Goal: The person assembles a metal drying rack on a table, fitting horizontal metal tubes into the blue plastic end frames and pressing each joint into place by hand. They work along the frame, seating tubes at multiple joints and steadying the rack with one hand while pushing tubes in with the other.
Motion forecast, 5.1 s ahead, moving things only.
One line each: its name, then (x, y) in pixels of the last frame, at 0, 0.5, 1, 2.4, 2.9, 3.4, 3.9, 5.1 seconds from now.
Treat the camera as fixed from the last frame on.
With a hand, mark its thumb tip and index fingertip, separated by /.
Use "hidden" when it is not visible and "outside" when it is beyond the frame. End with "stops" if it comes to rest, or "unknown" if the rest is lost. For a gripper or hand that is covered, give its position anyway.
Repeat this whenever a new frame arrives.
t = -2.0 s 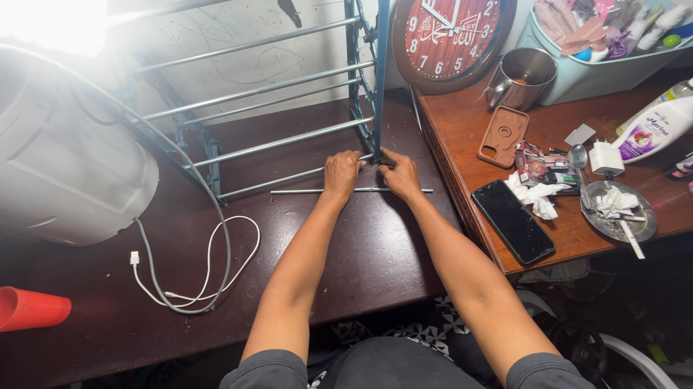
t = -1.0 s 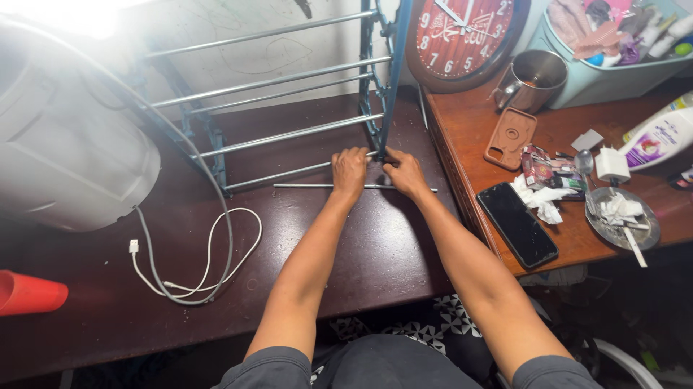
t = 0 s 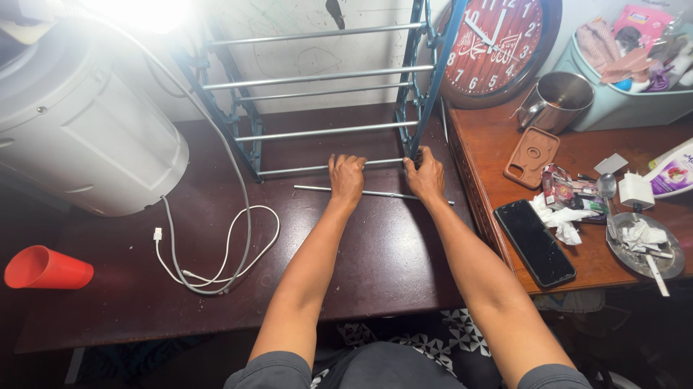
blue drying rack with metal bars: (319, 80) (328, 85) (332, 95) (317, 91) (318, 96) (317, 85) stops
left hand: (359, 163)/(366, 160) (278, 163)/(247, 156) (267, 168)/(249, 168) (360, 136)/(358, 131) (359, 136)/(361, 139) (391, 137)/(383, 126) (382, 125)/(386, 129) (374, 94)/(371, 98)
right hand: (406, 158)/(416, 150) (406, 157)/(416, 147) (408, 158)/(420, 155) (417, 123)/(400, 127) (409, 130)/(403, 130) (440, 131)/(429, 120) (431, 133)/(420, 123) (427, 78)/(408, 85)

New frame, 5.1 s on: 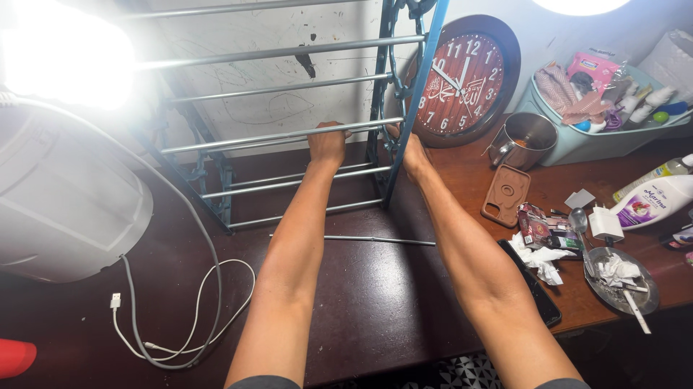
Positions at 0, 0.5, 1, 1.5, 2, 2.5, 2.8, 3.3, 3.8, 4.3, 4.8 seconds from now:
blue drying rack with metal bars: (290, 124) (288, 127) (293, 143) (294, 138) (287, 106) (294, 106) (291, 111) (284, 118) (288, 105) (285, 103) (289, 106)
left hand: (348, 130)/(345, 134) (373, 143)/(364, 145) (380, 118)/(374, 112) (386, 112)/(373, 116) (348, 76)/(344, 76) (352, 76)/(347, 78) (383, 56)/(374, 34) (358, 26)/(362, 24) (352, 38)/(353, 30) outside (350, 25)/(351, 21)
right hand: (399, 117)/(381, 122) (415, 99)/(401, 121) (426, 119)/(411, 102) (434, 107)/(408, 100) (418, 53)/(398, 49) (419, 57)/(392, 52) (445, 56)/(431, 33) (440, 53)/(426, 16) (455, 26)/(429, 9) outside (439, 39)/(405, 45)

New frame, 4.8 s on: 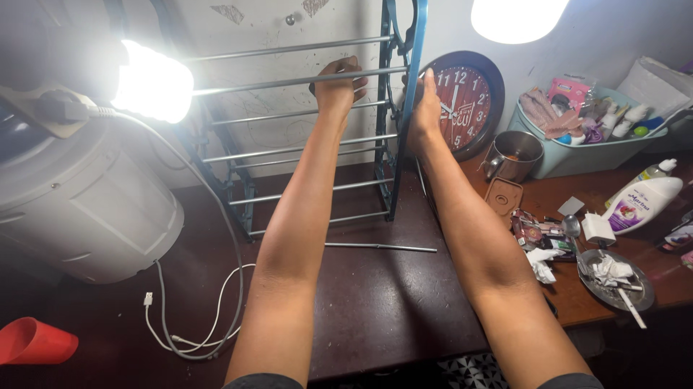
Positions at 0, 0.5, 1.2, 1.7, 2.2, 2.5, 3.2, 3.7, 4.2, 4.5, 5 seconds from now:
blue drying rack with metal bars: (303, 125) (306, 151) (306, 145) (308, 134) (316, 197) (316, 197) (316, 197) (316, 197) (316, 197) (303, 146) (315, 160)
slightly bent metal tube: (358, 245) (358, 245) (358, 245) (358, 245) (358, 245) (360, 246) (337, 240) (327, 229) (328, 227) (329, 218) (338, 214)
left hand: (356, 64)/(356, 61) (336, 181)/(329, 167) (268, 232)/(233, 229) (276, 226)/(242, 219) (319, 239)/(303, 230) (321, 236)/(307, 231) (304, 240)/(299, 229) (302, 219)/(300, 219) (301, 210)/(304, 206) (311, 209)/(299, 199) (323, 217)/(317, 211)
right hand: (433, 72)/(404, 79) (399, 188)/(401, 179) (381, 221)/(399, 201) (375, 214)/(401, 189) (375, 245)/(382, 226) (374, 243)/(378, 235) (381, 238)/(383, 231) (378, 244)/(376, 231) (380, 243)/(383, 236) (385, 239)/(386, 230) (389, 230)/(391, 225)

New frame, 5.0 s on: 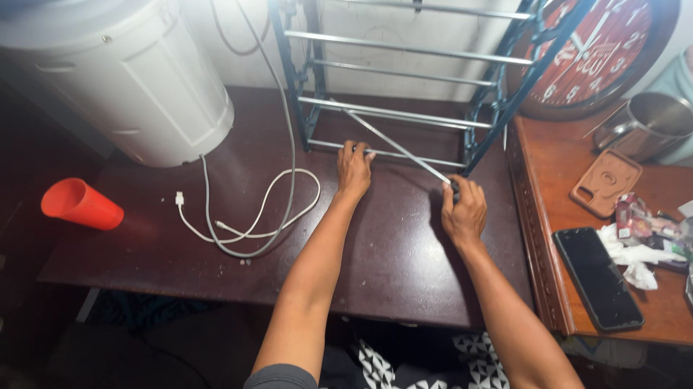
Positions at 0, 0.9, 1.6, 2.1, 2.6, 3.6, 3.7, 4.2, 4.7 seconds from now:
blue drying rack with metal bars: (398, 76) (403, 105) (400, 104) (402, 93) stops
slightly bent metal tube: (403, 150) (392, 155) (390, 153) (394, 152) (399, 150) (397, 132) (396, 132) stops
left hand: (374, 153)/(368, 146) (380, 160)/(370, 150) (380, 160)/(369, 150) (392, 162)/(386, 146) (404, 154)/(401, 147) (397, 134)/(396, 131) (392, 134)/(397, 131) (392, 135)/(393, 132) (388, 132)/(389, 126)
right hand: (445, 183)/(449, 179) (450, 180)/(453, 176) (456, 177)/(453, 171) (456, 172)/(459, 168) (456, 172)/(487, 164) (480, 175)/(490, 163) (487, 177)/(491, 165) (486, 174)/(488, 164) (463, 175)/(477, 160)

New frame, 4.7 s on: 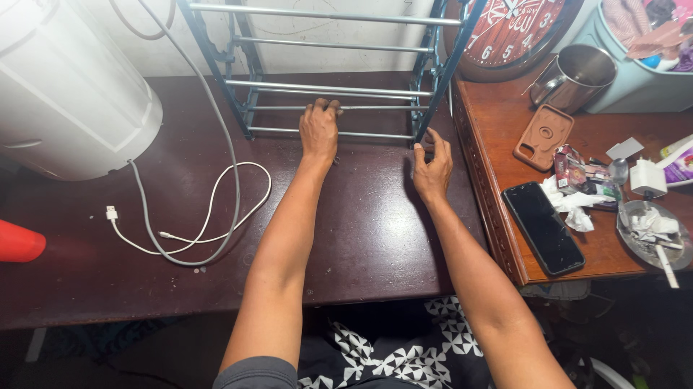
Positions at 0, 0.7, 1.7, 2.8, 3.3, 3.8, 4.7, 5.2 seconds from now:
slightly bent metal tube: (339, 108) (333, 104) (344, 106) (346, 116) (344, 108) (353, 112) (332, 113) (334, 115)
right hand: (416, 145)/(427, 129) (407, 134)/(419, 130) (420, 138)/(432, 132) stops

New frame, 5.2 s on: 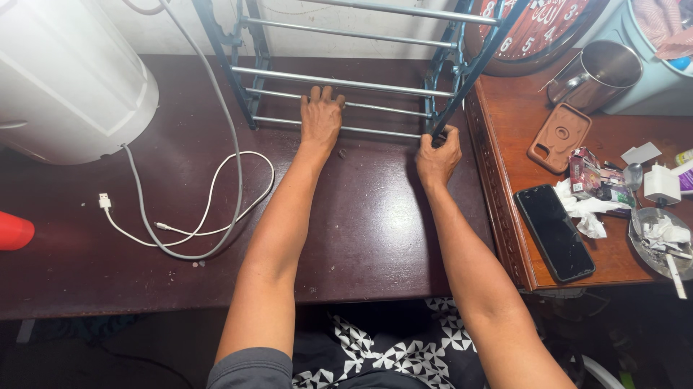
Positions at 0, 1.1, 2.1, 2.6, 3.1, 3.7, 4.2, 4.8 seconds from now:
blue drying rack with metal bars: (349, 58) (345, 57) (344, 60) (344, 61) (350, 57) (355, 63) (354, 65) (360, 69)
left hand: (338, 104)/(340, 103) (339, 105)/(341, 103) (344, 104)/(343, 99) (348, 104)/(344, 105) (352, 105)/(351, 95) (310, 127)/(296, 113) (298, 128)/(282, 116) (284, 123)/(245, 115)
right hand: (427, 135)/(435, 131) (426, 135)/(434, 131) (423, 134)/(425, 134) (424, 134)/(426, 133) (429, 131)/(439, 124) (396, 137)/(402, 132) (368, 133)/(368, 123) (378, 135)/(377, 131)

